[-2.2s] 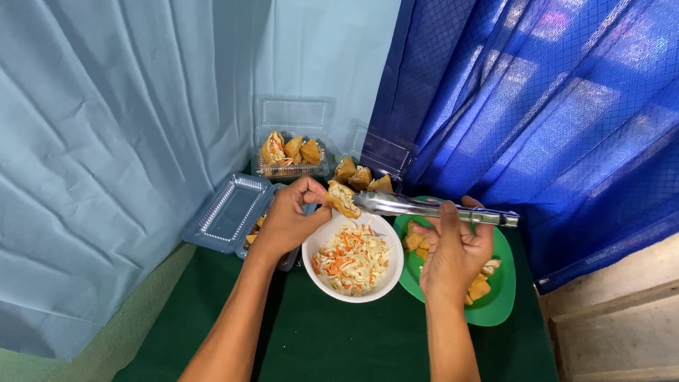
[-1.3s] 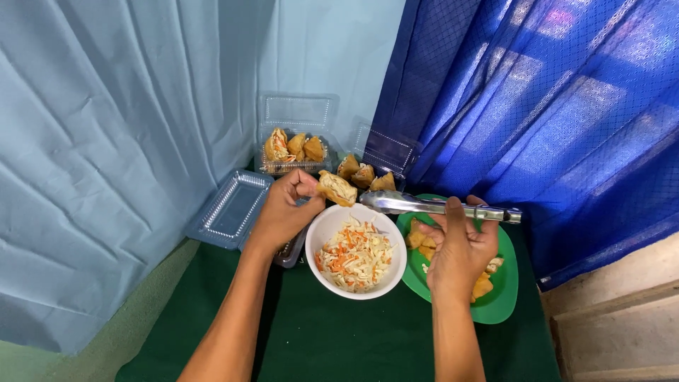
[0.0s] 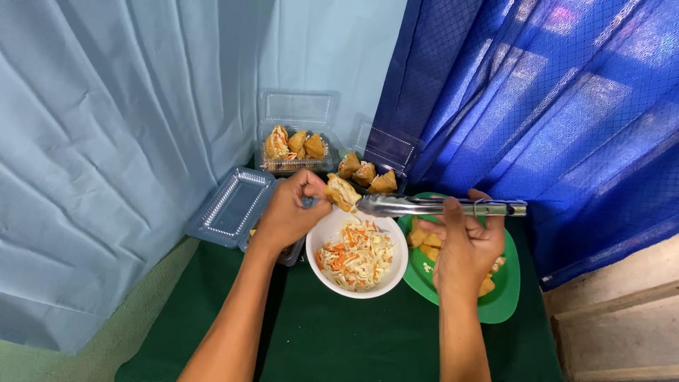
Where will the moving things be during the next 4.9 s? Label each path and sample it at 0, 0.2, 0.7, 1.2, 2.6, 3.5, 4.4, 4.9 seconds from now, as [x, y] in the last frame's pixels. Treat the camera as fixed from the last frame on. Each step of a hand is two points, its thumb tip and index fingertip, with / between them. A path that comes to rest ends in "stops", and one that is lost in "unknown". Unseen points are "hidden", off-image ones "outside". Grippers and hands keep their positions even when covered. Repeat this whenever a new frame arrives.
metal tongs: [439, 207] [441, 206] [441, 208] [433, 209] [400, 219] [396, 220] [434, 178] [416, 176]
stuffed fried tofu piece: [342, 193] [356, 208] [352, 202] [349, 203] [331, 181] [331, 182] [335, 191] [327, 193]
left hand: [329, 207]/[326, 194] [343, 219]/[337, 206] [339, 214]/[334, 202] [339, 214]/[333, 202] [319, 192]/[314, 181] [318, 194]/[313, 182] [319, 203]/[315, 190] [311, 205]/[309, 194]
right hand: [454, 204]/[474, 197] [451, 204]/[475, 200] [454, 206]/[477, 204] [445, 205]/[468, 202] [398, 215]/[420, 198] [386, 221]/[409, 201] [444, 173]/[469, 167] [431, 168]/[452, 162]

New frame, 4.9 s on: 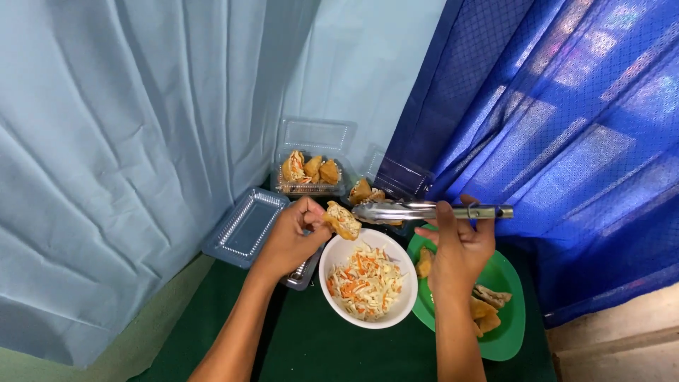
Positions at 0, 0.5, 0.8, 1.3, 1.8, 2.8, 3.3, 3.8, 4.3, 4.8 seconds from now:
metal tongs: [431, 212] [430, 224] [429, 225] [430, 228] [447, 226] [428, 233] [454, 230] [453, 229] [437, 231] [446, 229]
stuffed fried tofu piece: [343, 221] [349, 224] [351, 224] [351, 231] [349, 221] [339, 214] [362, 232] [360, 231] [355, 230] [351, 224]
left hand: [326, 232]/[325, 221] [334, 236]/[333, 225] [347, 239]/[337, 219] [353, 247]/[354, 215] [349, 239]/[346, 210] [341, 231]/[334, 205] [357, 248]/[357, 221] [355, 248]/[356, 221] [359, 249]/[359, 217] [350, 240]/[348, 214]
right hand: [446, 206]/[467, 202] [453, 218]/[467, 216] [444, 219]/[462, 216] [447, 222]/[465, 219] [467, 222]/[484, 220] [426, 228]/[455, 216] [475, 228]/[496, 226] [476, 229]/[495, 226] [455, 227]/[476, 222] [468, 224]/[485, 221]

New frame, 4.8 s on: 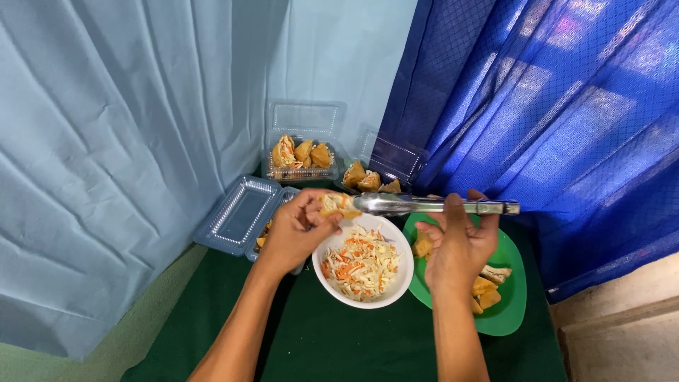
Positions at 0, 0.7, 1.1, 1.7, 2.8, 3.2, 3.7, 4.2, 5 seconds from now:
metal tongs: [434, 205] [392, 218] [399, 216] [407, 214] [427, 208] [408, 214] [380, 227] [422, 210] [440, 207]
stuffed fried tofu piece: [338, 206] [326, 194] [326, 195] [325, 196] [342, 211] [324, 193] [324, 195] [328, 197] [345, 210]
left hand: [338, 222]/[335, 196] [326, 208]/[319, 186] [324, 209]/[319, 187] [324, 210]/[319, 188] [347, 230]/[344, 198] [325, 208]/[318, 184] [326, 208]/[319, 185] [329, 213]/[323, 190] [345, 229]/[343, 201]
right hand: [456, 198]/[474, 194] [382, 213]/[410, 194] [391, 212]/[417, 194] [405, 206]/[431, 193] [443, 199]/[467, 196] [405, 211]/[435, 194] [373, 225]/[395, 199] [433, 202]/[455, 193] [461, 205]/[482, 202]

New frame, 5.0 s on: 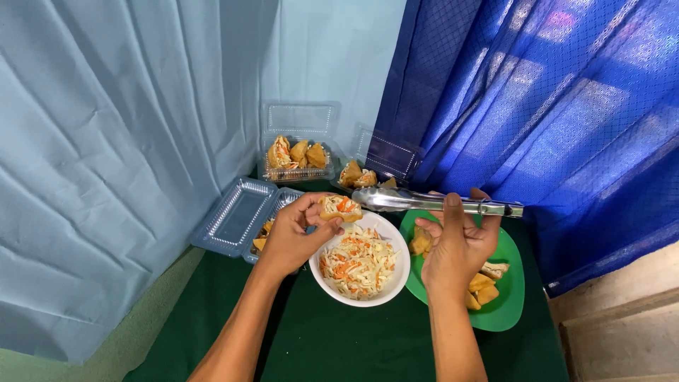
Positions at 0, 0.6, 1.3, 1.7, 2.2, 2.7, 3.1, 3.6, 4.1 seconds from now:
metal tongs: [436, 203] [421, 206] [431, 205] [428, 206] [400, 219] [397, 214] [389, 219] [396, 218] [431, 202]
stuffed fried tofu piece: [341, 208] [337, 211] [341, 210] [342, 213] [317, 194] [319, 194] [318, 194] [320, 195] [332, 206]
left hand: [341, 227]/[338, 200] [345, 230]/[343, 194] [342, 230]/[343, 198] [346, 233]/[347, 196] [324, 208]/[318, 181] [325, 210]/[319, 181] [325, 210]/[319, 181] [325, 212]/[320, 182] [335, 226]/[335, 194]
right hand: [456, 199]/[477, 196] [436, 201]/[459, 196] [445, 200]/[471, 195] [441, 201]/[467, 195] [400, 207]/[424, 190] [389, 213]/[414, 192] [383, 217]/[406, 194] [391, 216]/[413, 191] [450, 195]/[468, 188]

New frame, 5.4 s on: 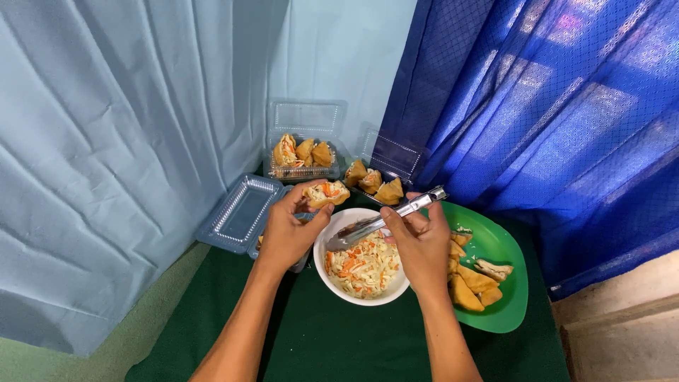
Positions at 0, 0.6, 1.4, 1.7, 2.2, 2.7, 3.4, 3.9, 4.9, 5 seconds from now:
metal tongs: [385, 219] [418, 209] [442, 206] [434, 208] [431, 209] [439, 206] [428, 208] [435, 207] [384, 220] [382, 220]
stuffed fried tofu piece: [327, 195] [330, 197] [349, 211] [344, 212] [347, 216] [350, 213] [345, 210] [330, 195] stops
left hand: [334, 209]/[328, 182] [336, 212]/[331, 185] [351, 228]/[353, 201] [351, 229]/[352, 201] [355, 230]/[355, 205] [354, 229]/[354, 205] [353, 224]/[353, 201] [336, 209]/[332, 186] stops
right hand: [382, 212]/[407, 197] [427, 199]/[451, 193] [459, 203]/[483, 200] [445, 201]/[471, 196] [440, 202]/[466, 194] [458, 203]/[477, 200] [451, 198]/[464, 198] [446, 196]/[468, 194] [381, 213]/[405, 198] [379, 214]/[402, 199]

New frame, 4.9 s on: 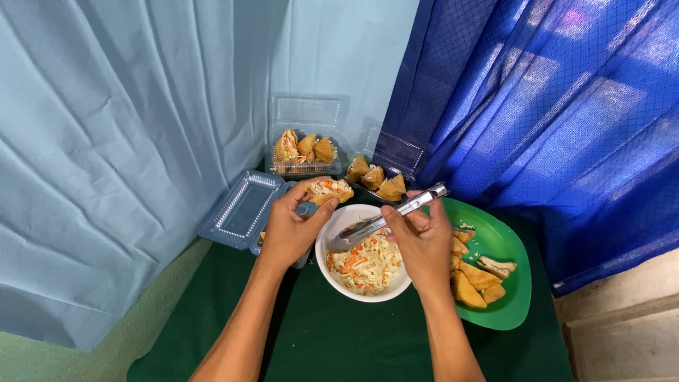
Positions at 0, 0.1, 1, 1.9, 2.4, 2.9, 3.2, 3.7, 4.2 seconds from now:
metal tongs: [386, 218] [384, 218] [445, 202] [427, 206] [420, 210] [386, 224] [389, 221] [442, 203] [437, 205]
stuffed fried tofu piece: [330, 192] [330, 192] [347, 210] [341, 212] [330, 196] [330, 196] [331, 196] [336, 203] [345, 214]
left hand: [337, 204]/[331, 182] [337, 205]/[331, 183] [352, 225]/[348, 197] [355, 226]/[352, 200] [336, 211]/[330, 186] [338, 210]/[331, 186] [338, 211]/[331, 186] [341, 219]/[337, 192] [351, 230]/[349, 204]
right hand: [383, 210]/[407, 195] [381, 211]/[404, 196] [468, 196]/[485, 196] [439, 198]/[463, 195] [430, 200]/[451, 189] [381, 222]/[402, 194] [387, 218]/[407, 193] [460, 199]/[481, 189] [450, 202]/[480, 190]

